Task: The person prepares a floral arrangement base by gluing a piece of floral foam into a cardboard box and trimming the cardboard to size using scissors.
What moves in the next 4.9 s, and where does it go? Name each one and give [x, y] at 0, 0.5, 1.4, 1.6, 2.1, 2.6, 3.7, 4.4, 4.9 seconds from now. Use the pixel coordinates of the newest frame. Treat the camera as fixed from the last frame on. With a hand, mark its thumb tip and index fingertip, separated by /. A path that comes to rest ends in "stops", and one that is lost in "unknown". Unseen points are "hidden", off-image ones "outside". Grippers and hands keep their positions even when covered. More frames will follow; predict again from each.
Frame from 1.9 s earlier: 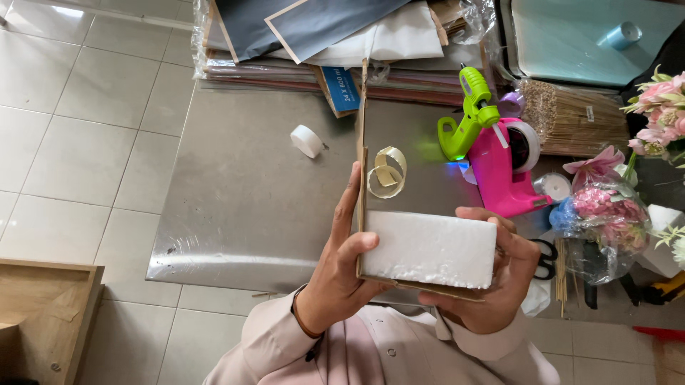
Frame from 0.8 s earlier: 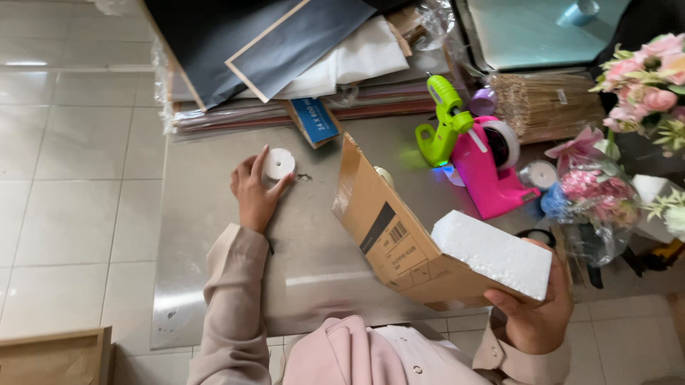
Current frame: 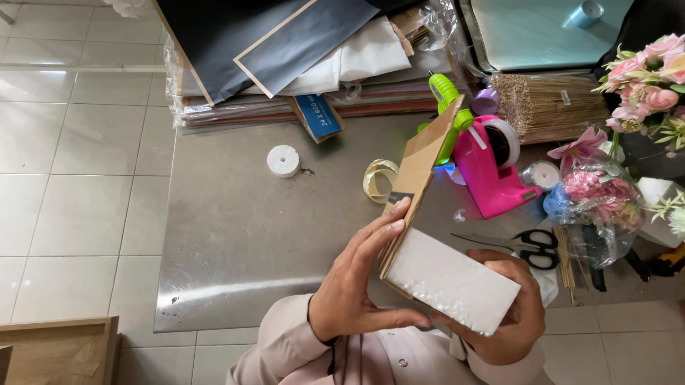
white rectangular foam block: [452, 281] [434, 291] [323, 250] [291, 255] [262, 248] [261, 226] [309, 213] [296, 217] [303, 217]
folded brown cardboard sheet: [412, 192] [435, 199] [343, 171] [313, 187] [322, 191] [308, 167] [352, 142] [334, 134] [352, 129]
lime green glue gun: [448, 112] [448, 112] [448, 112] [448, 112] [443, 112] [489, 155] [392, 288] [415, 249] [410, 257]
left hand: [427, 332]/[402, 230] [419, 367]/[404, 227] [343, 282]/[281, 238] [298, 277]/[247, 243] [237, 261]/[247, 235] [242, 241]/[239, 222] [293, 232]/[282, 213] [277, 238]/[268, 211] [275, 237]/[284, 203]
right hand: [436, 326]/[493, 271] [450, 334]/[476, 296] [398, 291]/[415, 247] [454, 209]/[465, 194] [429, 122]/[444, 111] [476, 189]/[475, 156] [389, 282]/[393, 275] [395, 267]/[396, 265] [399, 269]/[382, 286]

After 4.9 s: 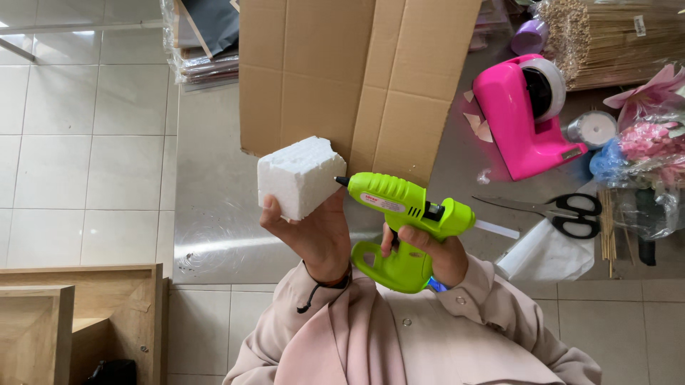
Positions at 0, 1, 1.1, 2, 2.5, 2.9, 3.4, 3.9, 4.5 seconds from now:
white rectangular foam block: [301, 178] [295, 185] [294, 184] [298, 187] [290, 192] [285, 192] [291, 191] [299, 191] [304, 187]
folded brown cardboard sheet: [353, 75] [348, 78] [346, 79] [349, 84] [340, 86] [330, 84] [338, 78] [352, 71] [358, 68]
lime green glue gun: [407, 225] [407, 226] [409, 229] [399, 240] [400, 237] [401, 234] [406, 233] [417, 228] [419, 235]
left hand: [268, 199]/[281, 162] [255, 216]/[274, 166] [254, 214]/[273, 167] [267, 218]/[276, 180] [258, 223]/[266, 172] [253, 226]/[261, 176] [253, 225]/[267, 173] [265, 228]/[275, 175] [278, 224]/[286, 176]
right hand: [402, 235]/[384, 251] [394, 238]/[386, 250] [394, 249]/[379, 250] [396, 255]/[381, 248] [393, 249]/[385, 251] [390, 250]/[387, 252] [395, 245]/[389, 252] [408, 240]/[399, 231] [413, 246]/[399, 252]

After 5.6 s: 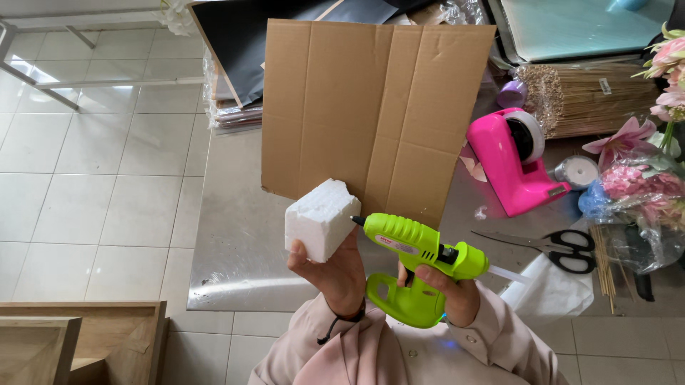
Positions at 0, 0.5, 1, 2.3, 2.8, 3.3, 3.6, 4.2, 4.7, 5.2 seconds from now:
white rectangular foam block: [322, 219] [320, 222] [320, 221] [312, 223] [296, 220] [289, 217] [296, 214] [340, 225] [356, 236] [361, 238]
folded brown cardboard sheet: [369, 120] [368, 121] [362, 134] [355, 116] [330, 124] [327, 144] [343, 153] [408, 164] [392, 162] [400, 161]
lime green glue gun: [422, 259] [417, 268] [408, 283] [412, 257] [409, 257] [472, 174] [465, 172] hidden hidden hidden
left hand: [297, 250]/[311, 210] [298, 254]/[311, 220] [299, 249]/[312, 220] [285, 248]/[292, 211] [265, 241]/[281, 205] [257, 231]/[285, 211] [263, 227]/[294, 210] [323, 237]/[319, 210] [346, 248]/[334, 221] [356, 250]/[338, 223]
right hand: [419, 275]/[403, 283] [417, 286]/[396, 283] [406, 300]/[398, 304] [407, 272]/[400, 272] [396, 276]/[396, 271] [459, 180]/[474, 178] [447, 208]/[482, 202] [398, 243]/[402, 265] [392, 254]/[403, 249] [390, 258]/[405, 251]

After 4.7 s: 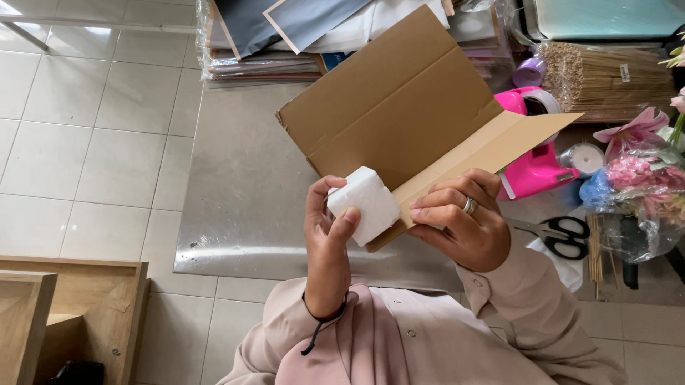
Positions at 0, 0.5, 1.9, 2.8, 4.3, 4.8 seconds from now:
white rectangular foam block: [364, 205] [370, 209] [394, 234] [397, 251] [376, 248] [344, 242]
folded brown cardboard sheet: [412, 128] [421, 127] [346, 160] [336, 171] [337, 170] [341, 178]
left hand: [354, 218]/[340, 189] [365, 221]/[345, 191] [399, 285]/[374, 217] [382, 273]/[373, 239] [357, 272]/[361, 230] [339, 270]/[335, 218]
right hand: [403, 227]/[415, 223] [401, 231]/[418, 224] [441, 266]/[442, 205] [426, 290]/[441, 234] [392, 265]/[401, 231] [354, 280]/[357, 221]

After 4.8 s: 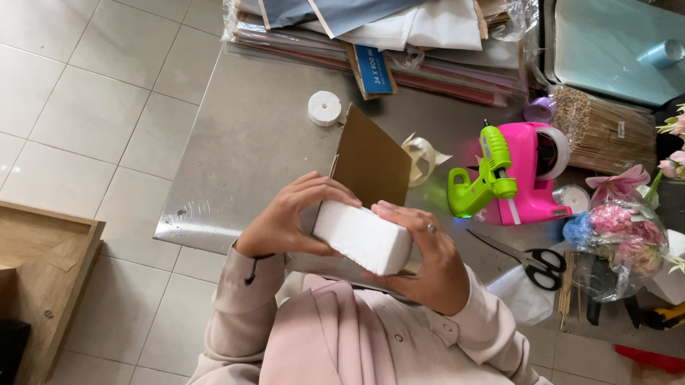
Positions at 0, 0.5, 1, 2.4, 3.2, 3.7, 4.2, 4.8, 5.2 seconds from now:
white rectangular foam block: [362, 236] [333, 230] [318, 211] [308, 208] [330, 173] [327, 174] stops
folded brown cardboard sheet: [371, 171] [387, 207] [378, 197] [364, 227] [384, 207] [383, 211] [381, 207] [377, 191] [377, 188]
small white foam spool: [324, 108] [324, 108] [324, 108] [327, 103] [571, 185] [571, 185] [571, 185] hidden hidden
curled cream ribbon: [422, 160] [422, 160] [422, 160] [310, 103] [574, 194] stops
black-handled scissors: [524, 260] [524, 260] [524, 260] [524, 260] [524, 260] [516, 253] [473, 250] [355, 205] [354, 192]
left hand: [351, 263]/[357, 210] [319, 250]/[331, 213] [324, 214]/[313, 186] [313, 215]/[309, 188] [335, 176]/[307, 146] [334, 177]/[299, 164] [334, 177]/[324, 153] [333, 174]/[327, 154] [333, 173]/[310, 149]
right hand: [363, 275]/[381, 217] [342, 267]/[338, 215] [328, 243]/[335, 195] [311, 121]/[323, 89] [634, 233]/[630, 221] [510, 265]/[513, 254] [470, 270]/[460, 257] [363, 233]/[355, 209] [360, 208]/[348, 189]

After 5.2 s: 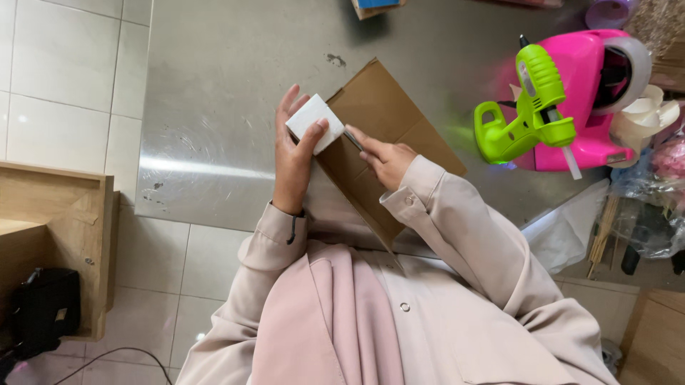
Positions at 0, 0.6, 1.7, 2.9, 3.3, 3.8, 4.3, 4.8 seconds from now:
folded brown cardboard sheet: [383, 139] [386, 137] [389, 150] [392, 157] [398, 162] [382, 155] [380, 159] [372, 171]
black-handled scissors: [356, 143] [352, 144] [397, 196] [447, 248] [520, 216] [553, 245] stops
left hand: [326, 126]/[296, 93] [324, 123]/[307, 96] [323, 124]/[314, 103] [328, 128]/[314, 103] [332, 128]/[316, 101] [330, 125]/[316, 98] [336, 123]/[323, 98] [336, 121]/[324, 97]
right hand: [364, 160]/[350, 137] [372, 169]/[354, 142] [417, 222]/[400, 194] [458, 280]/[447, 253] [502, 224]/[486, 201] [416, 148]/[422, 119] [384, 104]/[397, 98] [365, 128]/[377, 129]

